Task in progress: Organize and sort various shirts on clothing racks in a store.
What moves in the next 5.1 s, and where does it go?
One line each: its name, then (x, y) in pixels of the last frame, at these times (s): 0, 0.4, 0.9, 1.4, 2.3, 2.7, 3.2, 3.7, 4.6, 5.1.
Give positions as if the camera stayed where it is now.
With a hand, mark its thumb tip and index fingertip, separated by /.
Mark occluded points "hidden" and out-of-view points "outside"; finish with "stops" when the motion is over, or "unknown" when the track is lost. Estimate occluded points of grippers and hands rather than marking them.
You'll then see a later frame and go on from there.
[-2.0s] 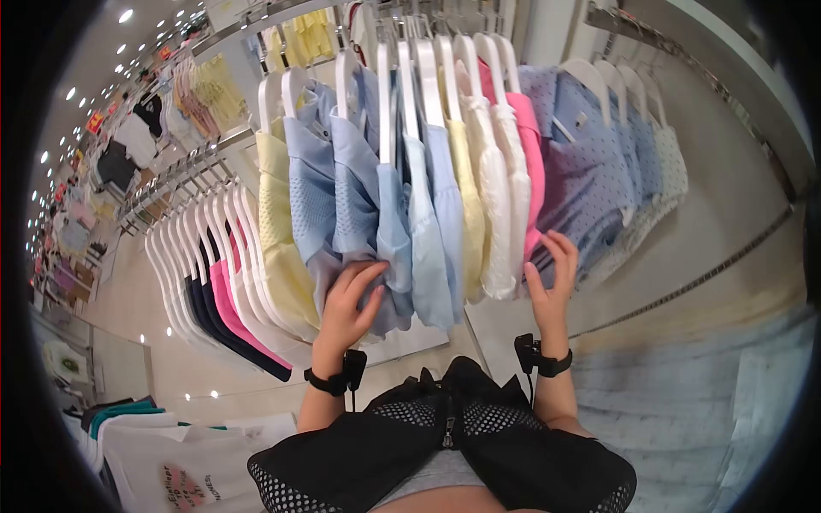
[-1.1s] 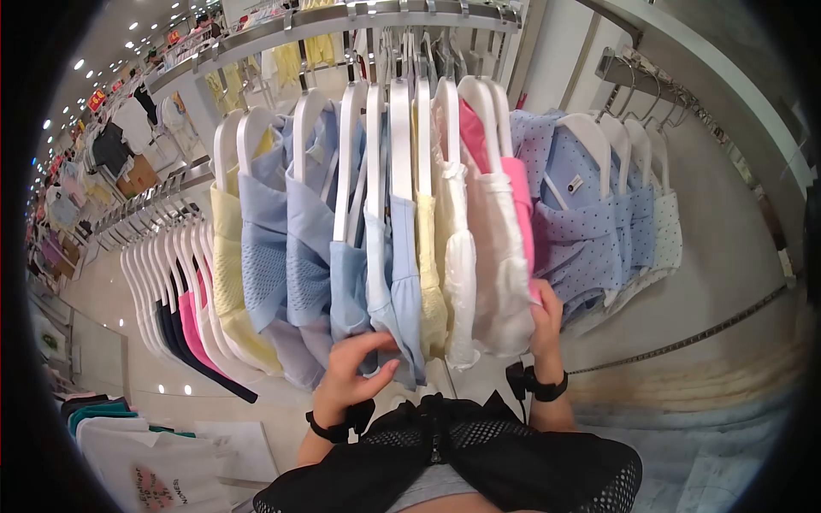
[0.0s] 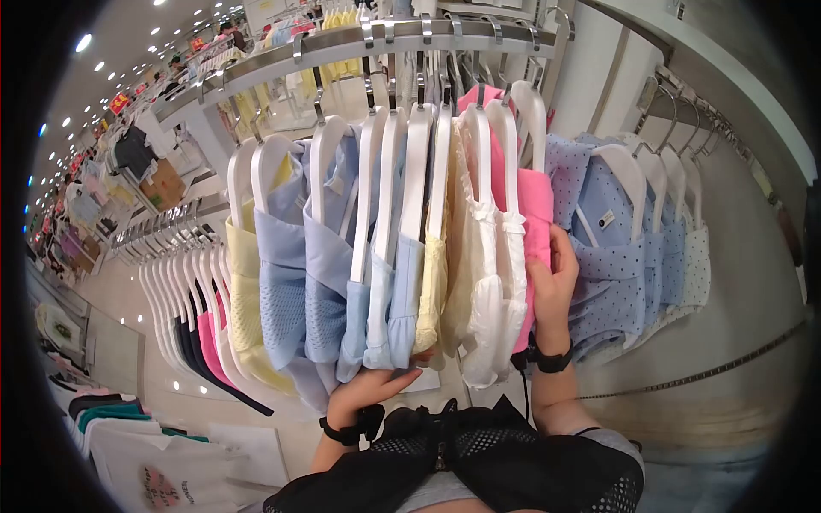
pink top on hanger: (534, 224) (524, 194) (533, 354) (507, 459) (469, 445) (454, 418) (444, 414) (453, 408) (463, 408) (463, 409)
white ruffled blouse: (511, 256) (511, 256) (511, 256) (511, 256) (511, 256) (511, 256) (480, 250) (491, 259) (558, 275) (558, 275)
white ruffled blouse: (478, 256) (478, 256) (478, 256) (478, 256) (478, 256) (478, 256) (478, 256) (478, 256) (478, 256) (444, 252)
left hand: (417, 373)/(427, 349) (381, 386)/(393, 366) (374, 409)/(398, 379) (466, 419)/(482, 389) (450, 383)/(464, 357) (418, 331)/(421, 332) (408, 338)/(420, 331) (405, 339)/(411, 330) (415, 344)/(423, 319) (413, 342)/(423, 321)
right hand: (528, 253)/(531, 223) (528, 218)/(531, 194) (533, 372)/(550, 357) (534, 469)/(548, 459) (516, 477)/(525, 464) (514, 437)/(518, 426) (468, 325)/(472, 282) (485, 271)/(498, 255) (444, 296)/(485, 231) (427, 297)/(445, 226)

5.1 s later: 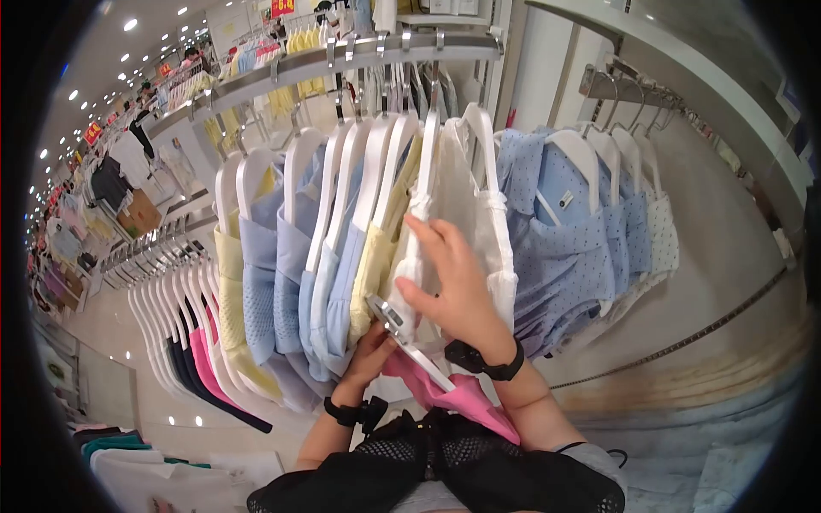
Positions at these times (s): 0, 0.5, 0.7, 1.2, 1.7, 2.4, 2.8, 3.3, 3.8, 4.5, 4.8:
pink top on hanger: (452, 394) (456, 391) (458, 387) (450, 395) (453, 385) (505, 352) (491, 330) (446, 289) (431, 229) (436, 229) (441, 245)
white ruffled blouse: (414, 244) (461, 235) (469, 234) (466, 231) (480, 222) stops
pale yellow top: (377, 256) (377, 256) (377, 256) (377, 256) (377, 256) (377, 256) (377, 256) (367, 262) (399, 252) stops
left hand: (396, 334)/(403, 314) (407, 336)/(415, 311) (407, 330)/(411, 334) (372, 345)/(381, 341) (418, 306)/(424, 305) (460, 298)/(442, 248) (477, 310)/(485, 262) (399, 283)/(385, 239) (420, 332)/(430, 294) (423, 342)/(436, 314) (430, 343)/(440, 318)
right hand: (401, 281)/(410, 215) (498, 234)/(492, 216) (515, 227)/(511, 209) (521, 229)/(515, 208) (493, 324)/(494, 273) (559, 398)/(570, 378) (516, 347)/(533, 320) (470, 302)/(483, 274) (446, 231)/(454, 207) (450, 259)/(450, 240) (479, 284)/(481, 254)

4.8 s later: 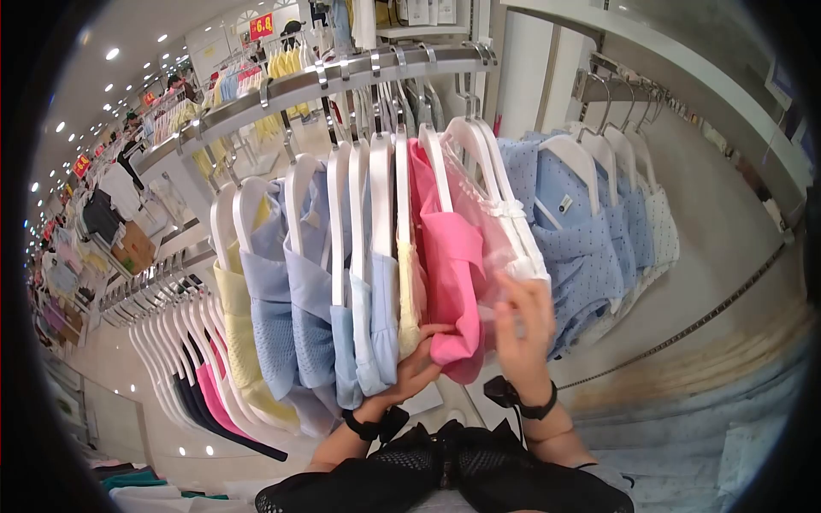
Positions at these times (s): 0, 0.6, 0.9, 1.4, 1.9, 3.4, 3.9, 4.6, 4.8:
pink top on hanger: (452, 263) (450, 258) (452, 252) (446, 254) (439, 256) (435, 247) (434, 246) (409, 259) (409, 259)
white ruffled blouse: (526, 244) (520, 236) (509, 230) (508, 235) (497, 227) (491, 228) (514, 222) (509, 256) (509, 256)
white ruffled blouse: (498, 244) (494, 243) (483, 231) (484, 235) (474, 238) (470, 230) (483, 265) stops
left hand: (445, 359)/(453, 334) (472, 341)/(437, 277) (477, 324)/(442, 256) unknown
right hand: (492, 297)/(492, 269) (513, 287)/(523, 259) (493, 272)/(503, 257) (495, 270)/(504, 259) (479, 262)/(490, 243) (476, 268)/(487, 253) (521, 254)/(517, 237) (418, 341)/(430, 275) (393, 332)/(413, 264)

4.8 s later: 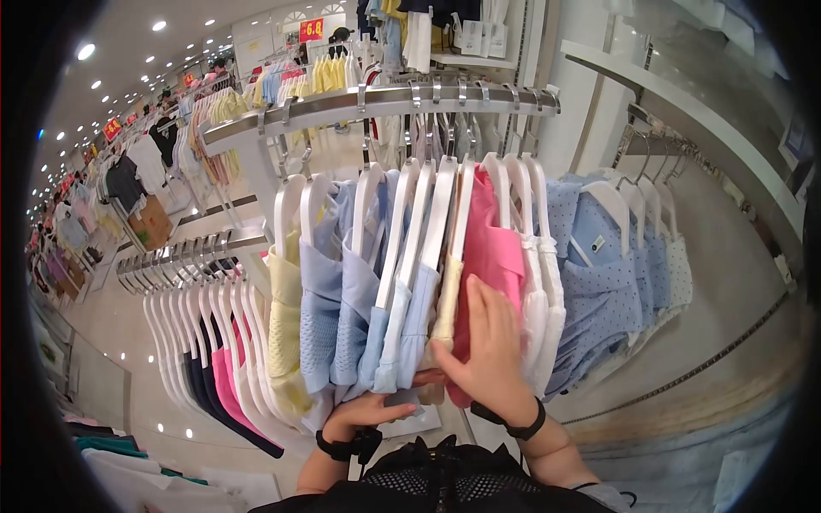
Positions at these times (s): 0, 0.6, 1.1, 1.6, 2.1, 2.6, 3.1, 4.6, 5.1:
pale yellow top: (449, 282) (464, 276) (478, 271) (505, 271) stops
periwinkle blue top: (419, 301) (419, 301) (419, 301) (453, 308) (464, 312) (478, 305) (483, 286) (491, 277) (495, 278)
pale sky-blue top: (394, 321) (394, 321) (394, 321) (394, 321) (394, 321) (394, 321) (449, 326) (462, 306) (455, 307)
blue top with fabric rosette: (373, 333) (373, 333) (373, 333) (373, 333) (384, 330) (395, 332) (405, 347) (409, 318) (406, 332)
blue textured collared top: (354, 301) (354, 301) (354, 301) (354, 301) (354, 301) (354, 301) (361, 307) (335, 308) (352, 290)
left hand: (413, 407)/(424, 376) (403, 413)/(419, 380) (375, 406)/(401, 382) (343, 406)/(378, 400) (373, 407)/(395, 358) (408, 422)/(425, 380) (387, 408)/(368, 344) (378, 344)/(366, 291) (390, 358)/(378, 299)
right hand: (440, 340)/(471, 279) (417, 331)/(421, 286) (439, 327)/(452, 295) (443, 333)/(453, 291) (438, 350)/(467, 304) (456, 359)/(479, 316) (463, 347)/(454, 311) (502, 342)/(487, 325) (497, 342)/(485, 325)

